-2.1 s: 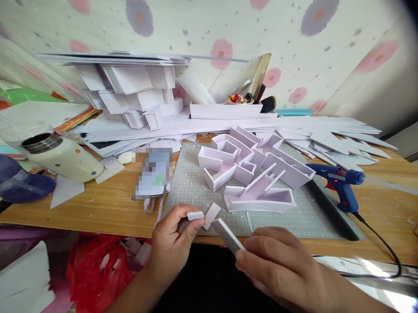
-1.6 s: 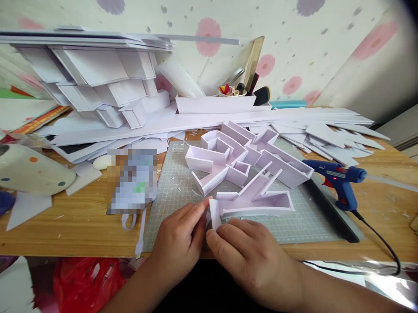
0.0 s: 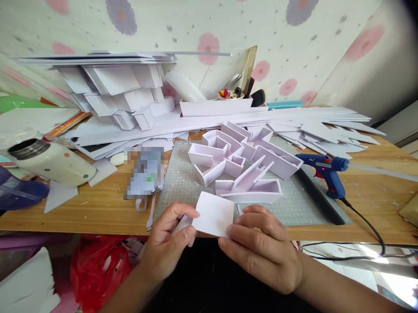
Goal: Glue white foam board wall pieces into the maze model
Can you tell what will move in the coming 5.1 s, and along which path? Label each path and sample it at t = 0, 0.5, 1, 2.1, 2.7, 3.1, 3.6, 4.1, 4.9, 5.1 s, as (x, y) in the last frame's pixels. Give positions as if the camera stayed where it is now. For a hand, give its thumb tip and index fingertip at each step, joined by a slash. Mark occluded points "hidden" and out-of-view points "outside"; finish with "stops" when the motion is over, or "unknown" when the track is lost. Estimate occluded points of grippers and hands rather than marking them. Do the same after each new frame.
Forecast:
square white foam board piece: (214, 215) (219, 217) (220, 214) (233, 212) (215, 199) (217, 194) stops
small white foam board strip: (184, 224) (187, 225) (189, 217) (190, 206) hidden hidden hidden hidden hidden hidden
left hand: (191, 226)/(194, 218) (199, 223)/(196, 215) (201, 214)/(203, 209) (196, 205)/(202, 195) (203, 199)/(210, 184) (209, 196)/(216, 181) (209, 196)/(216, 182) (207, 200)/(216, 181) stops
right hand: (238, 245)/(223, 244) (239, 225)/(236, 195) (234, 229)/(235, 218) (254, 212)/(249, 202) (223, 224)/(213, 224) (223, 217)/(215, 214) (223, 216)/(214, 211) stops

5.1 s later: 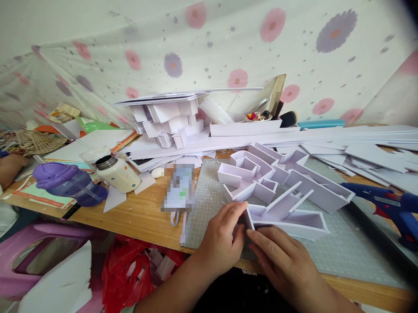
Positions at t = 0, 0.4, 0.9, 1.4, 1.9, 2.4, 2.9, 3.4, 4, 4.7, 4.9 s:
square white foam board piece: (248, 219) (250, 223) (251, 218) (249, 228) (243, 257) (259, 281) (280, 255) (272, 249) (271, 253) (264, 247) (254, 249)
small white foam board strip: hidden hidden hidden (233, 222) (233, 222) (233, 222) (228, 226) (251, 241) (258, 240) (239, 231) (229, 221)
left hand: (237, 225)/(248, 204) (246, 241)/(250, 205) (246, 235)/(250, 202) (244, 241)/(239, 204) (233, 289)/(220, 221) (239, 300)/(234, 252) (224, 236)/(226, 220) (242, 243)/(246, 225) (253, 245)/(254, 238) (234, 233)/(237, 223) (224, 225)/(227, 207)
right hand: (257, 245)/(245, 234) (266, 252)/(254, 241) (268, 255)/(256, 238) (306, 264)/(293, 253) (289, 281)/(272, 236) (285, 301)/(271, 243) (292, 274)/(285, 268) (291, 261)/(281, 238) (283, 263)/(268, 243) (288, 271)/(267, 244) (283, 276)/(260, 254)

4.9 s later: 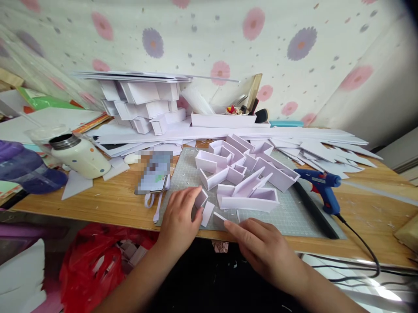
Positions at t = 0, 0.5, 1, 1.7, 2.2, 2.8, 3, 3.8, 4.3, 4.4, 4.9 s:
square white foam board piece: (220, 220) (215, 204) (219, 197) stops
left hand: (197, 205)/(201, 188) (206, 201)/(217, 190) (209, 199)/(221, 185) (209, 200)/(220, 182) (216, 214)/(220, 181) (218, 213)/(217, 182) (216, 213)/(218, 183) (218, 212)/(219, 181) (218, 212)/(219, 181) (216, 213)/(219, 182) (216, 216)/(220, 184)
right hand: (241, 239)/(225, 223) (218, 223)/(211, 220) (220, 215)/(212, 210) (237, 223)/(227, 212) (258, 213)/(251, 211) (262, 214)/(255, 211) (260, 217)/(252, 212) (254, 216)/(246, 209) (231, 223)/(223, 211) (229, 222)/(218, 211) (229, 222)/(213, 210)

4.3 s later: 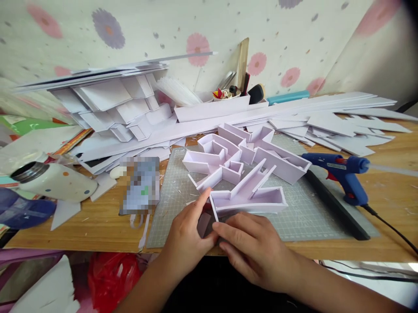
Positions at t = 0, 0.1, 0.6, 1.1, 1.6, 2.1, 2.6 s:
square white foam board piece: (214, 209) (213, 208) (212, 211) (212, 211) (212, 208) (210, 216) (206, 242)
left hand: (214, 224)/(210, 188) (212, 226)/(210, 189) (213, 229)/(212, 191) (211, 226)/(213, 192) (206, 222)/(211, 191) (204, 227)/(202, 197) (223, 261)/(189, 219)
right hand: (227, 243)/(214, 230) (225, 241)/(210, 231) (227, 239)/(203, 231) (224, 240)/(203, 230) (226, 244)/(206, 229) (223, 268)/(212, 243) (233, 252)/(225, 225)

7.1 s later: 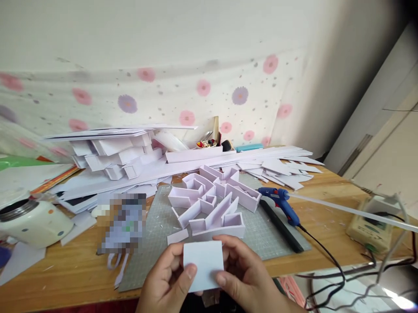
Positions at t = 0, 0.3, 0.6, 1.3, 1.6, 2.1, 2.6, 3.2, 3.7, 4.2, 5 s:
square white foam board piece: (203, 265) (210, 260) (207, 276) (202, 289) (203, 292) (196, 270) (196, 274) (196, 296) (196, 308) outside outside
black utility knife: (281, 225) (281, 225) (281, 225) (281, 225) (281, 225) (274, 220) (274, 273) (237, 307) outside (234, 312) (233, 304)
left hand: (197, 264)/(197, 254) (197, 267)/(194, 233) outside/(192, 246) outside/(207, 286) outside/(202, 283) (192, 306)/(195, 243) (210, 299)/(197, 246) outside/(199, 267) outside/(203, 283) outside/(202, 296) outside/(205, 309)
right hand: (219, 278)/(213, 242) (224, 261)/(221, 230) (220, 270)/(216, 247) (212, 286)/(217, 292) (231, 279)/(229, 285) (277, 228)/(272, 213) (274, 295)/(255, 263) (231, 311)/outside (231, 298)/(233, 312) (230, 298)/outside (238, 298)/(230, 305)

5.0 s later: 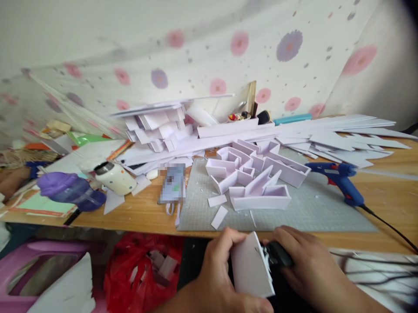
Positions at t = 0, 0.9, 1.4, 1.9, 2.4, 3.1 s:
square white foam board piece: (251, 267) (254, 273) (244, 241) (254, 249) (252, 248) (253, 255)
black utility knife: (277, 254) (279, 235) (286, 232) (293, 244) (289, 253) (284, 254)
left hand: outside/(253, 251) outside/(253, 253) (257, 264)/(241, 227) (240, 246)/(273, 266) (265, 278)/(254, 225) (265, 290)/(254, 229)
right hand: (283, 251)/(275, 255) (274, 237)/(279, 242) (262, 243)/(270, 249) (274, 246)/(273, 249) (286, 252)/(275, 250) (286, 253)/(278, 256)

